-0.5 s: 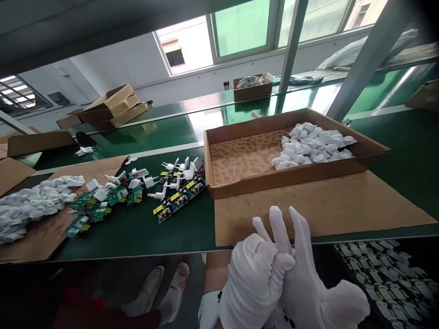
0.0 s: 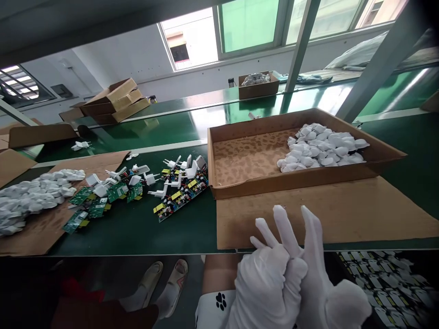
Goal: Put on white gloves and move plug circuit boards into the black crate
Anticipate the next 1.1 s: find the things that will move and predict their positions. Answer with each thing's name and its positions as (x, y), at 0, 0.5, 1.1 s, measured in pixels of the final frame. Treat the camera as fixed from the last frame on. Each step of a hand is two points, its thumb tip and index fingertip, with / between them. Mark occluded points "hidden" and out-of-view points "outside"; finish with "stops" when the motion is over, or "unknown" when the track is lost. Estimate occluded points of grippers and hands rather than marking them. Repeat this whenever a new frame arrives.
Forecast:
white fabric glove: (316, 285) (311, 275) (336, 290)
left hand: (289, 263)/(290, 264) (283, 258)/(279, 241) (307, 283)/(295, 241)
right hand: (327, 257)/(306, 215) (366, 277)/(324, 207) (396, 286)/(362, 215)

